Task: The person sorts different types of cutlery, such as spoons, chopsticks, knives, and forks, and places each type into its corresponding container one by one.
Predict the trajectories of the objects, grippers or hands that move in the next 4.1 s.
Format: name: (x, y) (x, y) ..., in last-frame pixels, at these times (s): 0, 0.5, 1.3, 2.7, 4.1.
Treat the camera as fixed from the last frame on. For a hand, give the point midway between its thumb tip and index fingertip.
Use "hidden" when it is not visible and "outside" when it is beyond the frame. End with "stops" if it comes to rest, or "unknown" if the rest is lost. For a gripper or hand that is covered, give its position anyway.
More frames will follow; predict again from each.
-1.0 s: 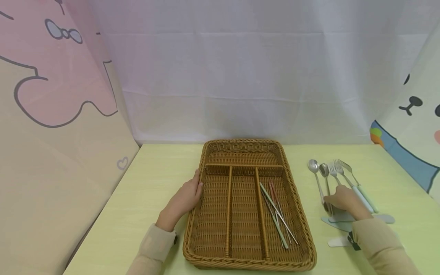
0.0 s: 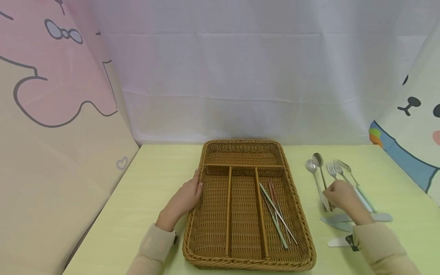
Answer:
steel spoon: (324, 181) (310, 178) (282, 183) hidden (250, 210)
right hand: (329, 198) (318, 195) (288, 197) unknown

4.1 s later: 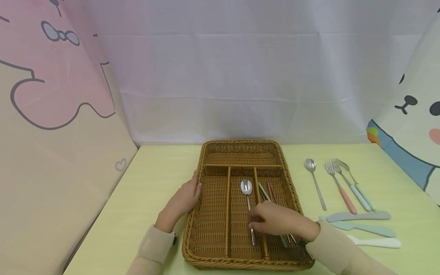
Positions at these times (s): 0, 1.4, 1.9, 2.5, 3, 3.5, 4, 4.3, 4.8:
steel spoon: (316, 183) (316, 183) (316, 184) (317, 184) (316, 185) (317, 185) (317, 183) (314, 180) (303, 177)
right hand: (248, 228) (308, 181) (320, 190) (319, 192) (319, 192) (320, 191) (320, 191) (318, 190) (309, 187)

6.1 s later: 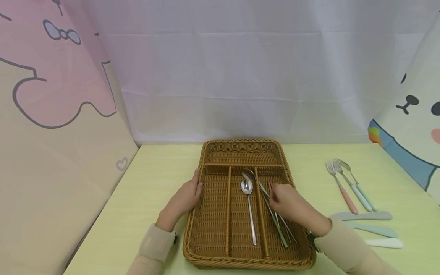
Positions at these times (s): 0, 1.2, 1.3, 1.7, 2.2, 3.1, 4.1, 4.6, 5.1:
steel spoon: (264, 192) (256, 207) (256, 208) (251, 211) (247, 211) (243, 213) stops
right hand: (274, 201) (255, 212) (254, 214) (249, 221) (246, 226) (260, 201) (314, 184) (337, 188) (343, 190)

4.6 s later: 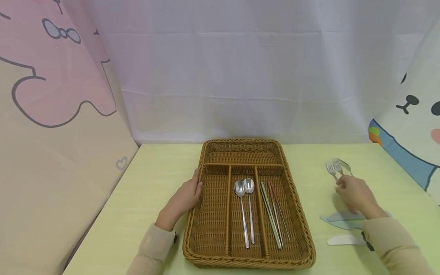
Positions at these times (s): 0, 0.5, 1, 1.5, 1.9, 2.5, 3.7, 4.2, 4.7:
pink-handled fork: (340, 185) (340, 187) (339, 187) (337, 184) (330, 178) (309, 164) (263, 156) (253, 158) hidden
right hand: (337, 188) (343, 190) (344, 197) (340, 194) (333, 185) (310, 168) (264, 158) (254, 159) (253, 163)

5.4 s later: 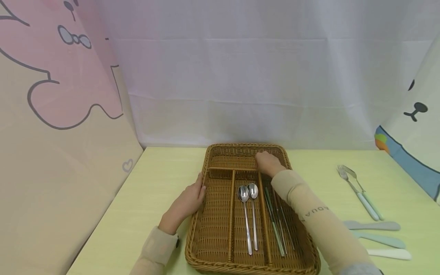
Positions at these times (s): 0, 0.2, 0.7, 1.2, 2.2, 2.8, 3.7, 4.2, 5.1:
blue-handled fork: (357, 193) (357, 193) (357, 193) (357, 193) hidden (356, 190) (356, 190) (352, 187) (329, 170)
right hand: (260, 166) (261, 165) (273, 158) (297, 157) (344, 178) (354, 185) (354, 184) (350, 183) (325, 170)

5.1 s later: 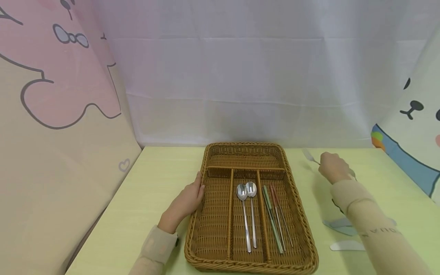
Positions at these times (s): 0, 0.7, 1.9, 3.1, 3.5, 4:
blue-handled fork: (327, 168) (297, 155) (263, 154) (258, 162) (258, 163) (254, 167)
right hand: (322, 168) (295, 156) (258, 155) (253, 161) stops

